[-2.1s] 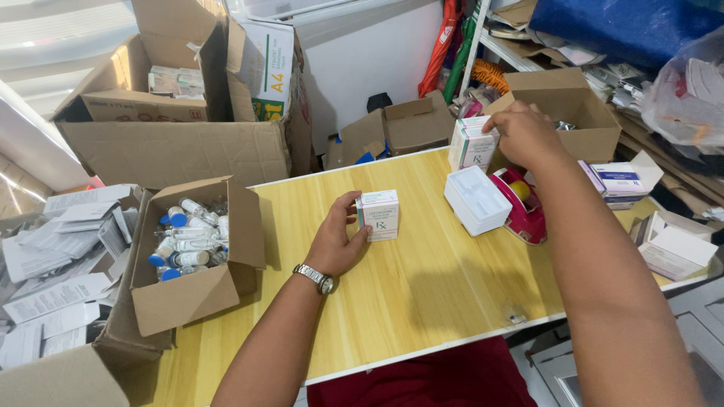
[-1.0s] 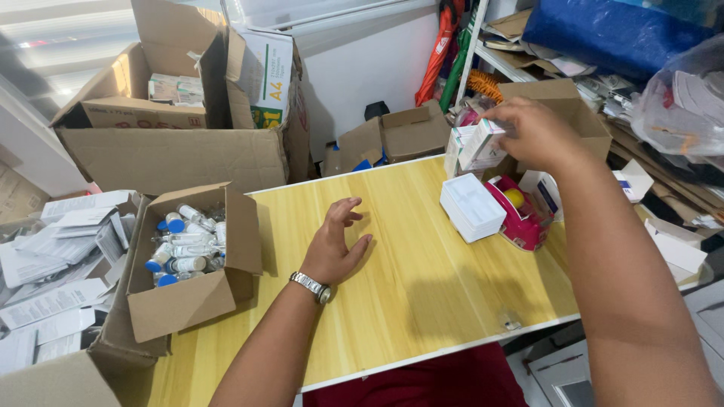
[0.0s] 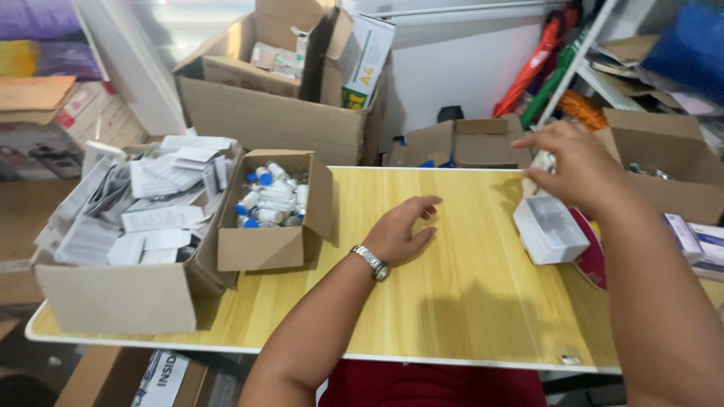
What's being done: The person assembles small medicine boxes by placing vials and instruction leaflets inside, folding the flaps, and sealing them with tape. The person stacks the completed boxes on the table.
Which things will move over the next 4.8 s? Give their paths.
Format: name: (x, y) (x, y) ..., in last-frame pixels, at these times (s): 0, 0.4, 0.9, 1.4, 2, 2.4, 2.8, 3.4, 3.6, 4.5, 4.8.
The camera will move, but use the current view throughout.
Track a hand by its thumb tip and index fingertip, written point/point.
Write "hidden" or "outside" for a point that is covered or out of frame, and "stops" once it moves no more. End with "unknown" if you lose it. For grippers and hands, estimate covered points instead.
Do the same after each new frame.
white plastic vial tray: (554, 223) (554, 223) (554, 223) (535, 212) (537, 210) (548, 189) (422, 221) (417, 232) (412, 221) (401, 227) (400, 228)
clear glass ampoule: hidden hidden hidden hidden hidden hidden hidden (273, 195) (282, 175) (397, 220) (397, 223)
left hand: (432, 232)/(436, 204) (428, 234)/(433, 207) (429, 244)/(433, 236) (432, 246)/(434, 241) (432, 247)/(434, 242) (438, 242)/(438, 234) (415, 219)/(414, 212) (394, 223)/(396, 221) (396, 211)/(397, 206) (386, 195)/(393, 203) (384, 193)/(390, 203)
right hand: (528, 177)/(519, 149) (337, 217)/(343, 208) (462, 205)/(474, 190) (537, 232)/(550, 231) (536, 228)/(544, 227) (537, 210)/(550, 208) (398, 250)/(416, 258) (274, 203)/(272, 187) (293, 183)/(285, 163) (401, 234)/(389, 190) (403, 237)/(385, 198)

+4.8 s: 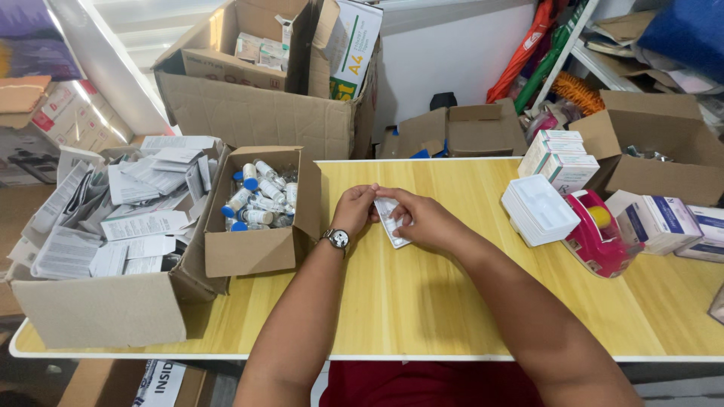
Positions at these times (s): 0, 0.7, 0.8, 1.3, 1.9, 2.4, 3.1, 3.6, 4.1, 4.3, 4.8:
white plastic vial tray: (393, 222) (399, 216) (400, 215) (396, 222) (403, 203) (402, 211) (400, 223) stops
clear glass ampoule: (389, 217) (393, 222) (394, 221) (389, 228) hidden hidden (392, 231) stops
blue-capped glass vial: hidden hidden hidden hidden hidden (263, 166) (421, 199) (406, 225) (408, 228) stops
left hand: (375, 186)/(382, 196) (385, 201)/(388, 192) (385, 202)/(388, 193) (387, 205)/(389, 197) (387, 190)/(391, 179) (396, 201)/(395, 189) (390, 205)/(392, 199) (389, 203)/(391, 198) (390, 203)/(392, 199) (391, 202)/(393, 199) (397, 219)/(394, 202)
right hand: (396, 231)/(376, 191) (400, 236)/(405, 190) (399, 237)/(408, 188) (399, 238)/(404, 194) (271, 179)/(254, 168) (266, 162)/(261, 155) (424, 188)/(418, 183) (403, 223)/(406, 210) (407, 227)/(407, 211) (407, 225)/(410, 209) (407, 231)/(413, 221)

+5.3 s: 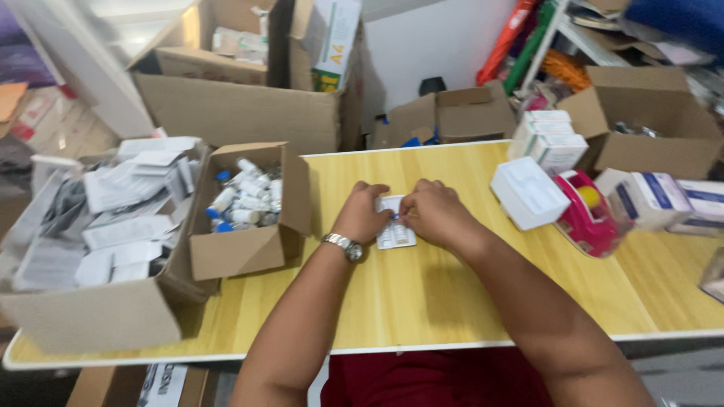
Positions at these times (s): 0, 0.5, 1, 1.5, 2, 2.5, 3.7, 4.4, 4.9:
folded instruction leaflet: hidden hidden (183, 174) (241, 133) (391, 164) (392, 182) (397, 184) (394, 178) (399, 175)
left hand: (389, 212)/(387, 190) (374, 182)/(368, 167) (387, 194)/(388, 185) (394, 200)/(387, 177) (359, 166)/(375, 161) (394, 187)/(384, 157) (396, 194)/(378, 171) (395, 187)/(386, 156) (395, 183)/(381, 152)
right hand: (402, 222)/(405, 218) (322, 182)/(319, 181) (179, 176)/(204, 171) (250, 124)/(252, 131) (408, 153)/(409, 151) (400, 179)/(400, 160) (402, 191)/(408, 179) (412, 162)/(401, 167) (403, 162)/(408, 173)

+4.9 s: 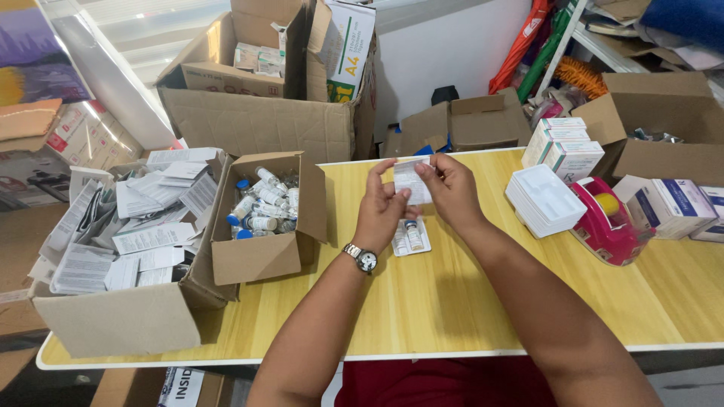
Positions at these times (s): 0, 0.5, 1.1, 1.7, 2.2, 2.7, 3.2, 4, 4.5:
white plastic vial tray: (411, 236) (411, 236) (408, 229) (406, 222) (403, 209) (395, 188) (395, 191) (396, 189) (390, 196)
folded instruction leaflet: (413, 182) (410, 219) (407, 222) (404, 214) (403, 200) (396, 184) (396, 187) (399, 183) (392, 191)
left hand: (409, 191)/(395, 159) (395, 211)/(397, 202) (399, 240)/(394, 209) (396, 232)/(391, 190) (396, 213)/(393, 175) (387, 184)/(380, 157) (385, 183)/(382, 159) (381, 179)/(379, 153) (377, 186)/(369, 157)
right hand: (417, 170)/(422, 180) (408, 201)/(408, 197) (405, 220)/(411, 210) (407, 234)/(404, 182) (401, 217)/(406, 166) (395, 207)/(393, 179) (393, 190)/(389, 184) (392, 180)/(390, 186) (390, 186)/(385, 195)

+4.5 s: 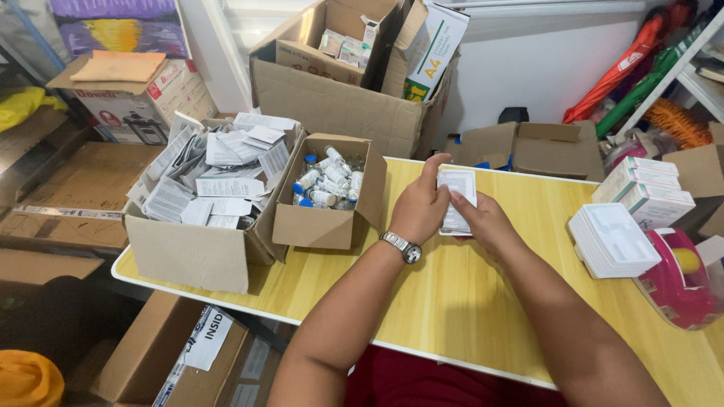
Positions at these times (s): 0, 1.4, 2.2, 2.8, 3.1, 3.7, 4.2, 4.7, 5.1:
white plastic vial tray: (457, 201) (456, 249) stops
folded instruction leaflet: (457, 198) (450, 244) stops
white Rx medicine box: hidden hidden (136, 70) (515, 158) (481, 167) (448, 184) (472, 199) (467, 204) (464, 203)
left hand: (445, 190)/(443, 160) (134, 188)/(134, 188) (91, 105)/(84, 99) (493, 208)/(493, 190) (473, 201)/(449, 157) (414, 159)/(459, 167) (473, 215)/(460, 162) (468, 224)/(460, 173) (467, 223)/(448, 155)
right hand: (456, 193)/(447, 201) (457, 203)/(464, 200) (456, 196)/(465, 190) (504, 180)/(511, 154) (472, 198)/(492, 156) (454, 222)/(472, 178) (501, 185)/(521, 158) (509, 183)/(506, 179) (494, 186)/(496, 177)

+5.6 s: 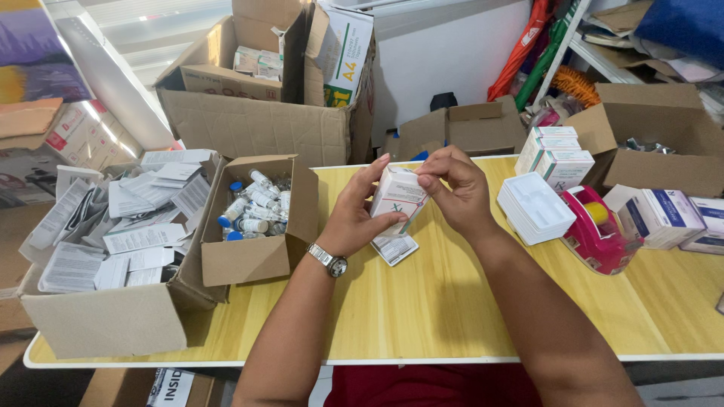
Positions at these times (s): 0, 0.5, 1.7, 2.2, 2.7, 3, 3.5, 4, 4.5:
white plastic vial tray: (395, 248) (395, 248) (395, 248) (389, 238) (399, 243) (428, 229) (442, 171) (429, 182) (410, 192)
folded instruction leaflet: (394, 245) (394, 245) (394, 245) (387, 235) (397, 240) (426, 225) (439, 172) (427, 182) (409, 194)
white Rx medicine box: (398, 199) (395, 199) (387, 171) (362, 162) (367, 177) (383, 199) (418, 226) (415, 228) (410, 224)
left hand: (405, 220)/(387, 158) (401, 214)/(378, 151) (384, 192)/(372, 177) (353, 189)/(348, 144) (362, 200)/(360, 166) (382, 214)/(375, 197) (409, 238)/(395, 206) (408, 237)/(390, 201) (403, 231)/(386, 196)
right hand: (421, 180)/(419, 174) (413, 188)/(417, 164) (400, 193)/(406, 150) (384, 237)/(402, 202) (391, 253)/(395, 215) (420, 234)/(409, 204) (428, 170)/(450, 139) (418, 184)/(441, 154) (400, 205)/(409, 174)

